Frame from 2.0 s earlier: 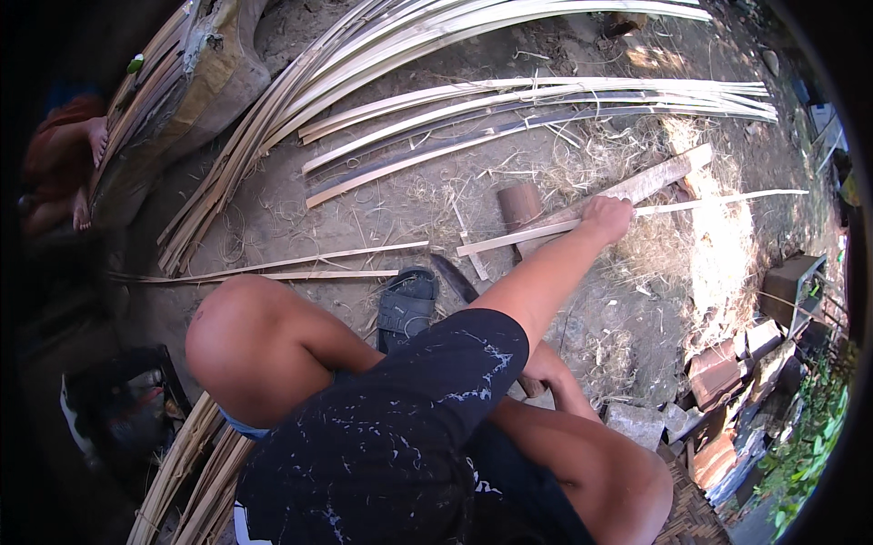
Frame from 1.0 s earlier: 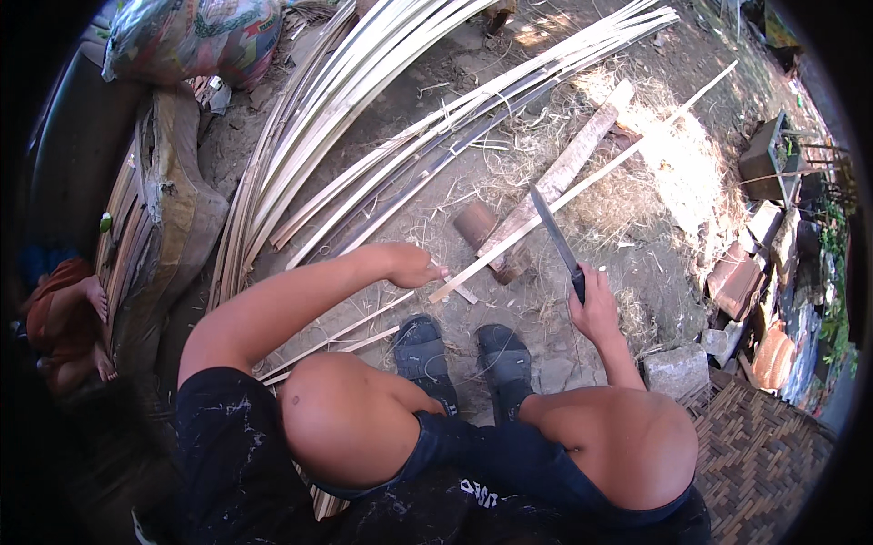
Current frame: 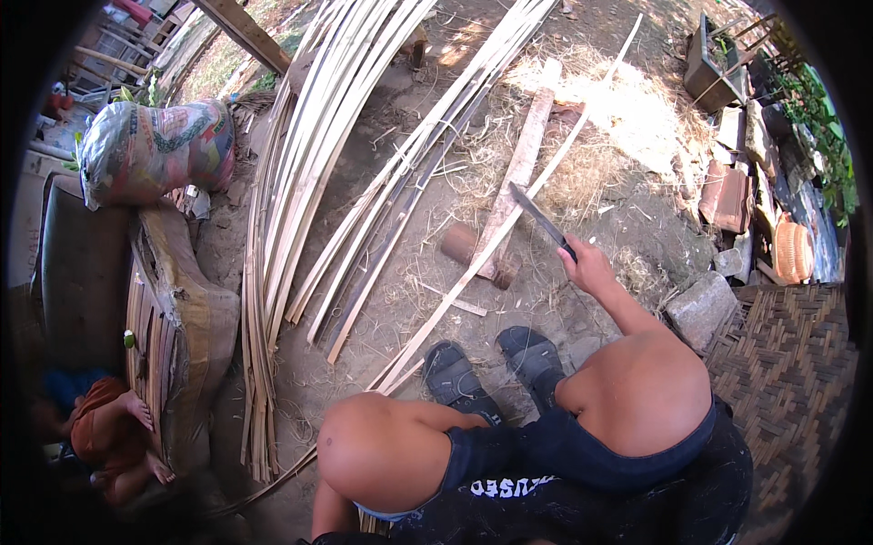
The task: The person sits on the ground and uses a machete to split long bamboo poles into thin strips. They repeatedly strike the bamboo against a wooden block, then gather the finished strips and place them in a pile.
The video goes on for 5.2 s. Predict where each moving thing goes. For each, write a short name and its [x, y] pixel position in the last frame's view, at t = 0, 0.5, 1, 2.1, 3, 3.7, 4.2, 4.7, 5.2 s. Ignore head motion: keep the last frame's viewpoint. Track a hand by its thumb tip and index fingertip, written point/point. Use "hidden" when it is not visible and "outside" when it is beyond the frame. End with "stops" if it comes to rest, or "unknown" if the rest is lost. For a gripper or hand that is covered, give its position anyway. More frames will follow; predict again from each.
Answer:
machete: [548, 228] [565, 216] [494, 278] [546, 230] [497, 282] [543, 226] [580, 190] [591, 182] [490, 294]
long pale bamboo strip: [499, 234] [511, 204] [519, 202] [480, 262] [467, 272] [454, 300] [441, 310] [436, 304] [444, 307]
left hand: [390, 372]/[388, 380] [421, 348]/[420, 358] [425, 327]/[430, 354] [390, 384]/[393, 393] [415, 343]/[419, 366] [408, 353]/[415, 366] [403, 365]/[404, 378] [408, 362]/[406, 371] [407, 362]/[412, 381]
right hand: [560, 252]/[565, 239] [573, 239]/[578, 230] [517, 299]/[519, 284] [560, 252]/[566, 246] [529, 291]/[532, 276] [554, 246]/[557, 236] [586, 208]/[592, 209] [594, 201]/[600, 198] [527, 294]/[528, 275]

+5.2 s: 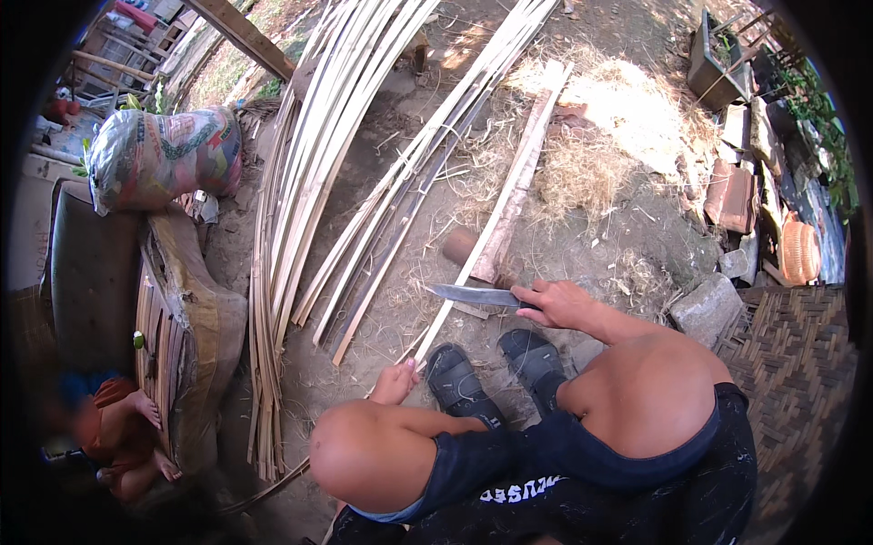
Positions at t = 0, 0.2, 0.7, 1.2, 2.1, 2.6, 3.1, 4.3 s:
machete: [491, 297] [546, 209] [571, 191] [505, 271] [527, 240] [503, 262] [535, 232] [601, 163]
long pale bamboo strip: [445, 311] [435, 326] [438, 304] [447, 307] [435, 320] [432, 324] [416, 352] [412, 317]
left hand: [410, 364]/[416, 383] [404, 376]/[407, 387] [425, 327]/[425, 338] [430, 330]/[434, 355] [409, 358]/[413, 372] [415, 349]/[421, 361] [396, 378]/[400, 395] [390, 368]/[395, 376]
right hand: [528, 296]/[529, 277] [556, 227]/[563, 220] [577, 212]/[584, 209] [525, 291]/[529, 276] [540, 262]/[543, 246] [535, 279]/[537, 263] [549, 256]/[550, 241] [610, 186]/[615, 177]

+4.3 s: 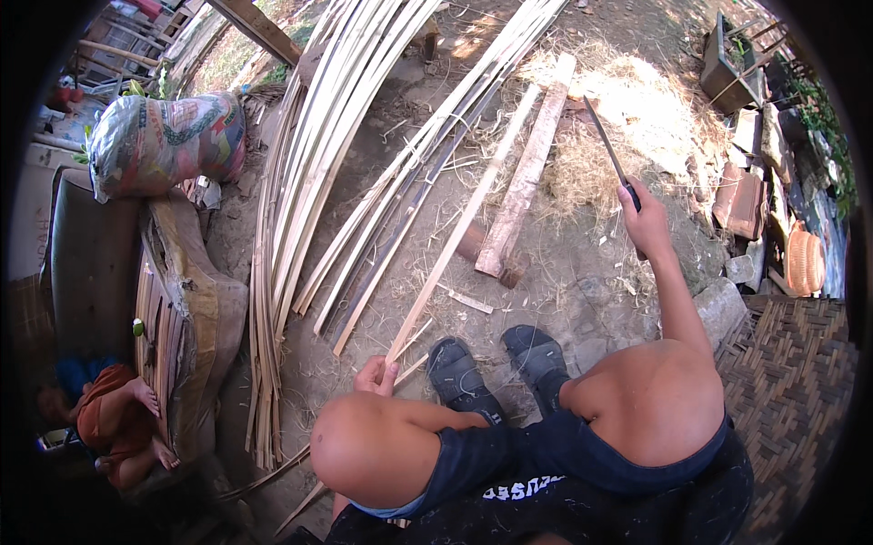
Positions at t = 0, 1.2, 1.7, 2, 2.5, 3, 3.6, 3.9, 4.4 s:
machete: [617, 163] [557, 221] [591, 205] [496, 304] [511, 270] [548, 211] [570, 220] [574, 213] [547, 212]
long pale bamboo strip: [417, 308] [426, 329] [398, 355] [432, 329] [429, 332] [394, 338] [322, 409] [340, 412] hidden
bundle of bamboo strips with dark edge: [303, 454] [303, 454] [303, 454] [303, 454] [303, 454] [303, 454] [303, 454] [303, 454] [327, 457]
left hand: [392, 359]/[397, 367] [423, 331]/[427, 348] [382, 374]/[388, 383] [443, 314]/[439, 316] [439, 320]/[440, 335] [402, 316]/[418, 336] [395, 347]/[393, 352] [330, 398]/[309, 404] [332, 433]/[339, 445]
right hand: [625, 188]/[630, 179] [568, 247]/[573, 234] [589, 233]/[595, 222] [531, 310]/[531, 289] [536, 293]/[544, 280] [564, 235]/[568, 222] [575, 234]/[580, 218] [577, 228]/[579, 213] [581, 242]/[580, 223]

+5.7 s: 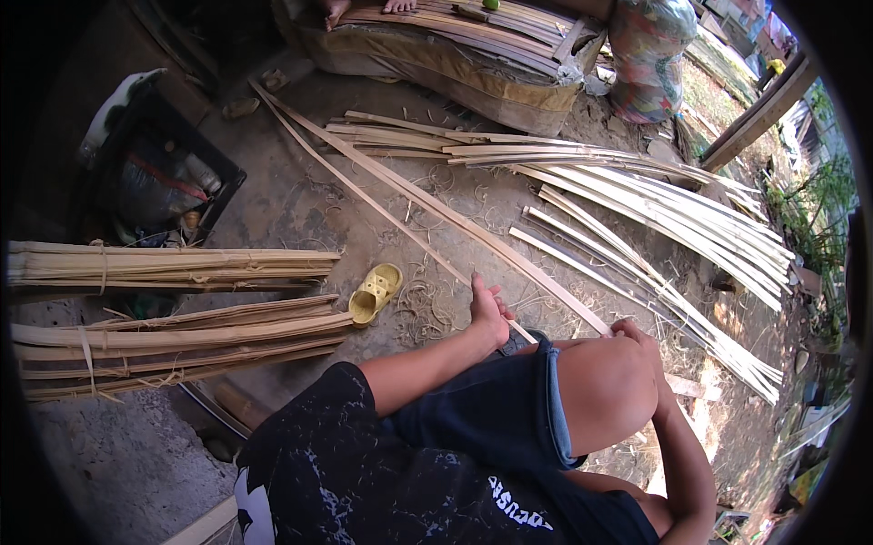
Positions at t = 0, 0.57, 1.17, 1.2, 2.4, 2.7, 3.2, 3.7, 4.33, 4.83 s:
bundle of bamboo strips with dark edge: [443, 222] [451, 226] [455, 245] [457, 245] [469, 242] [459, 244] [466, 224] [459, 232] [618, 264] [774, 242]
left hand: [479, 278]/[499, 284] [495, 273]/[512, 274] [500, 284]/[504, 289] [502, 284]/[505, 289] [513, 280]/[517, 277] [512, 283]/[512, 287] [384, 192]/[412, 195] [443, 206]/[446, 209] [522, 238]/[513, 180] [564, 171]/[543, 162]
right hand: [609, 348]/[614, 343] [608, 356]/[614, 347] [600, 378]/[599, 362] [600, 379]/[597, 362] [601, 364]/[604, 347] [596, 362]/[592, 351] [645, 375]/[637, 347] [635, 388]/[667, 336] [705, 335]/[707, 352] [819, 362]/[821, 370]

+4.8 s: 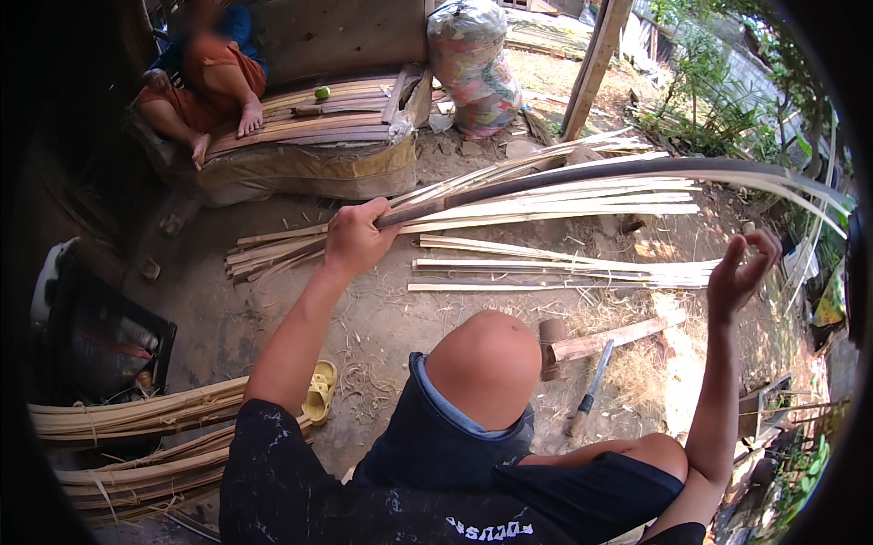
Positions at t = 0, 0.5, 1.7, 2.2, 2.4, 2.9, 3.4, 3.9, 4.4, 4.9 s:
bundle of bamboo strips with dark edge: [573, 173] [621, 222] [684, 179] [569, 144] [578, 118] [595, 186] [535, 229] [526, 255] [530, 255] [522, 247]
left hand: [403, 224]/[384, 225] [547, 252]/[526, 239] [504, 249]/[492, 242] [519, 227]/[501, 230] [483, 221]/[465, 232] [450, 283]/[441, 306] [441, 311]/[435, 336] [440, 320]/[439, 345] [459, 321]/[456, 335] [451, 318]/[449, 335]
right hand: [724, 224]/[734, 228] [722, 185]/[703, 184] unknown

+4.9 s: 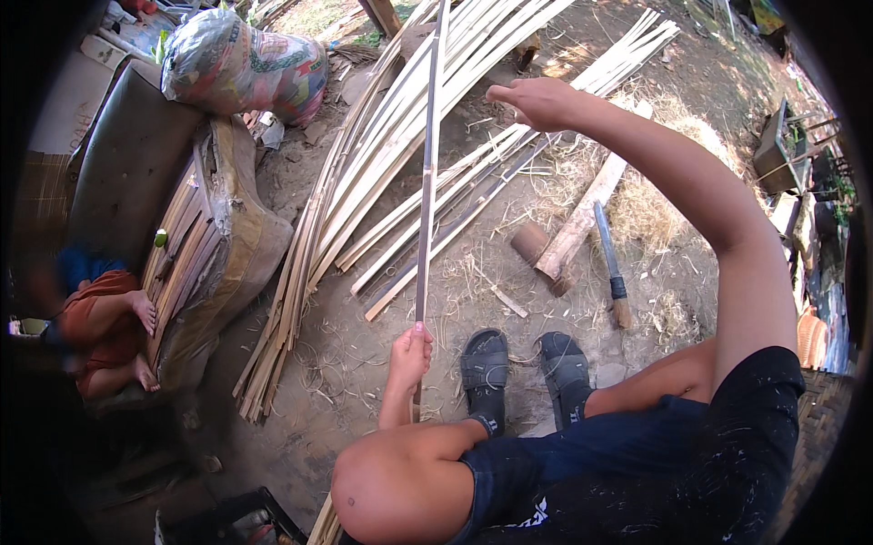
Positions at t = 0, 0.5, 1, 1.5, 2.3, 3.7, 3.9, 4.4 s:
bundle of bamboo strips with dark edge: [428, 191] [424, 180] [437, 165] [431, 173] [441, 188] [443, 183] [438, 196] [439, 190]
thin bamboo fiber tie: hidden hidden [557, 156] [627, 119] [469, 299] [424, 283] [436, 303] [446, 285]
left hand: [422, 323]/[434, 338] [407, 292]/[424, 305] [419, 290]/[434, 304] [421, 286]/[435, 297] [450, 287]/[452, 296] [438, 290]/[448, 287] stops
right hand: [524, 110]/[502, 96] [576, 158]/[573, 156] [551, 176]/[553, 173] [627, 134]/[627, 147] [460, 300]/[454, 307] [455, 289]/[450, 303] [457, 302]/[458, 313] [467, 289]/[467, 280]

